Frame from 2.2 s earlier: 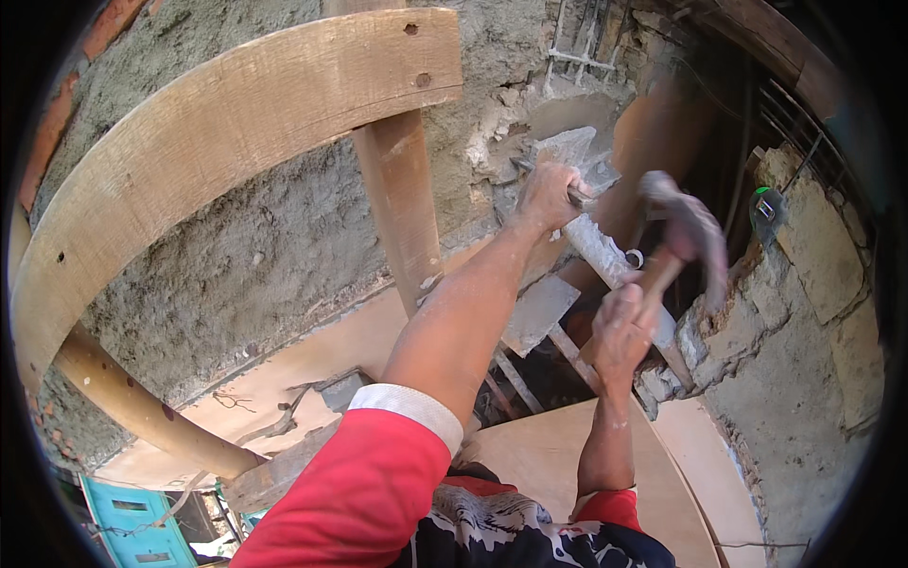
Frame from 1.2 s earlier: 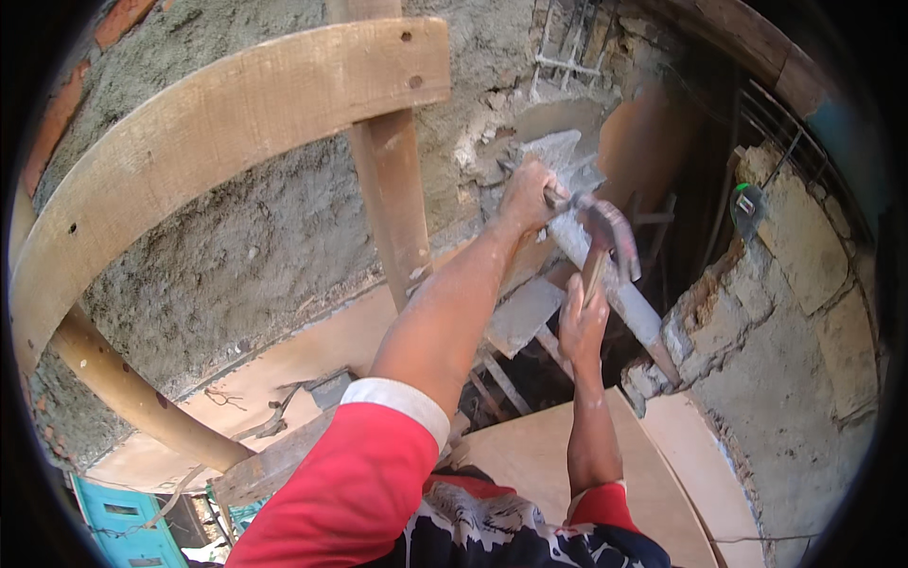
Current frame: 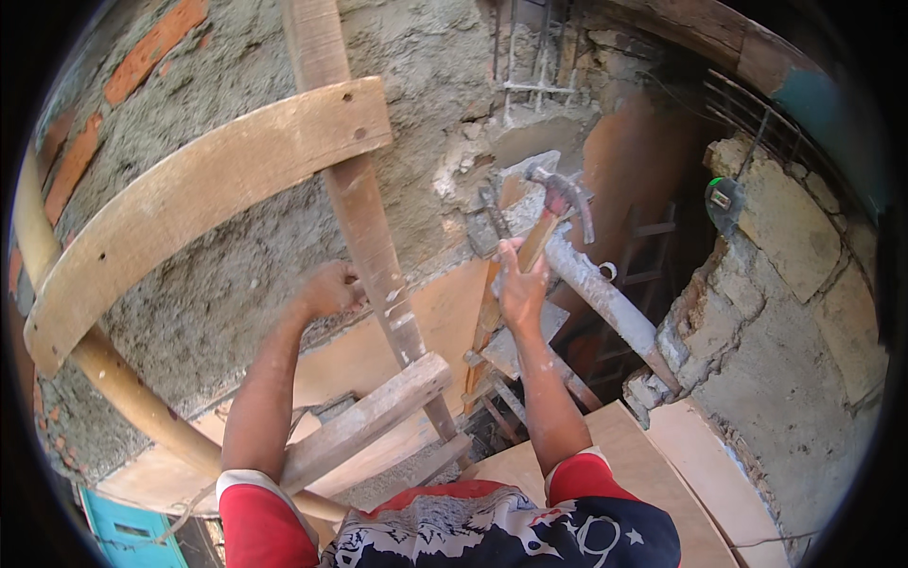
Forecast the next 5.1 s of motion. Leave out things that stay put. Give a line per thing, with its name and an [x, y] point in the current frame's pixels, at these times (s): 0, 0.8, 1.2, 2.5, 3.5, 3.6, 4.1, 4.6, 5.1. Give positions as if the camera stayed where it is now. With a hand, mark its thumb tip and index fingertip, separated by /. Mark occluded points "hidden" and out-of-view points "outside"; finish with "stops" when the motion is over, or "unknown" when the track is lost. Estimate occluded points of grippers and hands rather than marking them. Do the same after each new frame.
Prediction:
claw hammer with wooden handle: [549, 216] [550, 242] [603, 304] [518, 315] [525, 321] [530, 341] [545, 387] [569, 412] [544, 414]
steel chisel: [497, 220] [509, 250] [519, 232] [483, 252] [483, 239] [487, 220] [500, 157] [480, 130] [485, 127]
left hand: [365, 291]/[365, 292] [534, 248]/[518, 247] [534, 211]/[519, 221] [502, 242]/[488, 240] [505, 213]/[496, 221] [491, 184]/[485, 202] [514, 134]/[509, 162] [506, 125]/[509, 149] [507, 115]/[502, 149]
right hand: [501, 243]/[508, 245] [524, 269]/[529, 266] [547, 332]/[565, 309] [527, 329]/[536, 313] [527, 338]/[532, 328] [523, 361]/[527, 355] [528, 415]/[536, 411] [548, 437]/[559, 431] [535, 433]/[539, 435]

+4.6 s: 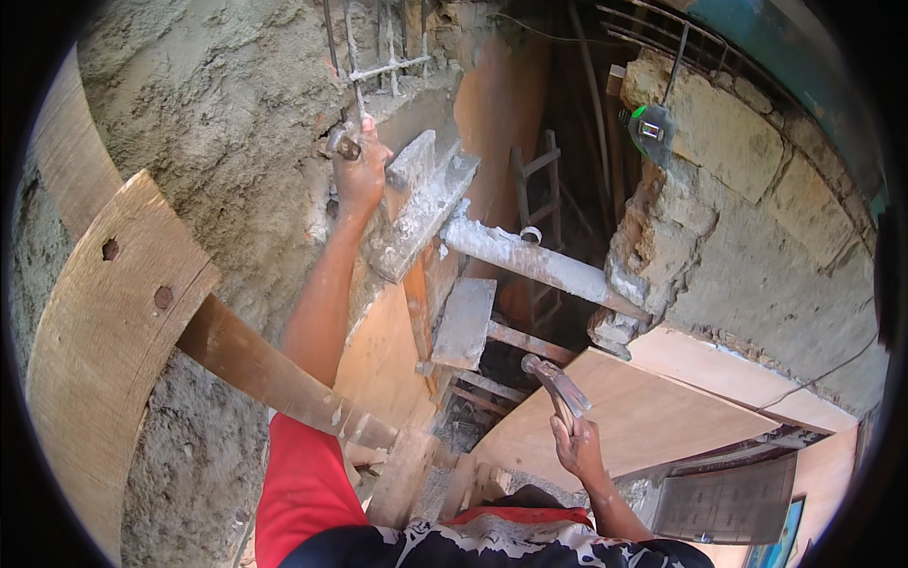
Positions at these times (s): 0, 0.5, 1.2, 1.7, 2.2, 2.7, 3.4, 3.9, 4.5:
claw hammer with wooden handle: [559, 393] [537, 408] [537, 411] [556, 394] [553, 411] [528, 111] [424, 102] [373, 183] [401, 144]
steel chisel: [345, 143] [349, 137] [355, 142] [348, 108] [337, 109] [372, 132] [345, 153] [339, 178] [357, 148]
left hand: [374, 127]/[385, 153] [372, 113]/[377, 155] [373, 118]/[383, 145] [374, 97]/[378, 135] [377, 101]/[376, 143] [401, 121]/[384, 158] [373, 139]/[370, 156] [357, 167]/[357, 178] [378, 141]/[378, 145]
right hand: [551, 426]/[557, 415] [538, 431]/[542, 430] [538, 435]/[540, 423] [545, 422]/[548, 418] [544, 433]/[547, 428] [503, 195]/[509, 176] [448, 179]/[471, 170] [424, 216]/[438, 196] [442, 193]/[465, 186]

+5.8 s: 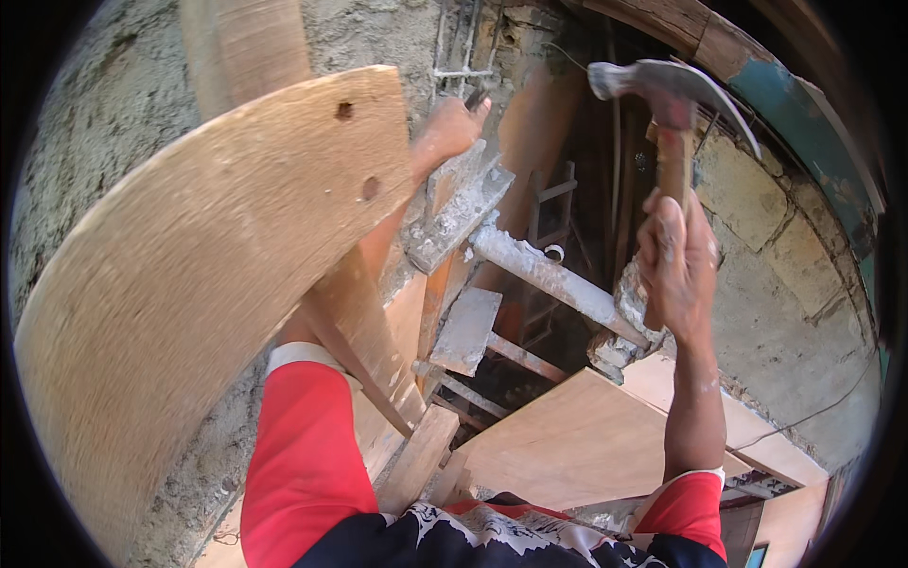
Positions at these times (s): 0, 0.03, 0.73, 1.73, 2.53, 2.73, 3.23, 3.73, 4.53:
claw hammer with wooden handle: [674, 139] [692, 150] [671, 250] [692, 315] [676, 301] [724, 256] [599, 195] [685, 232] [707, 303]
steel chisel: [472, 102] [471, 95] [436, 117] [437, 109] [448, 126] [465, 150] [460, 152] [433, 123] [476, 221]
left hand: [481, 100]/[462, 124] [487, 98]/[466, 123] [456, 107]/[437, 124] [474, 102]/[457, 131] [477, 140]/[440, 161] [493, 164]/[453, 166] [488, 169]/[448, 172] [457, 137]/[430, 156] [504, 231]/[493, 226]
right hand: [666, 195]/[647, 210] [681, 210]/[662, 223] [651, 307]/[633, 307] [669, 342]/[645, 344] [660, 337]/[638, 329] [704, 281]/[677, 262] [585, 244]/[581, 242] [671, 208]/[659, 188] [674, 329]/[658, 318]

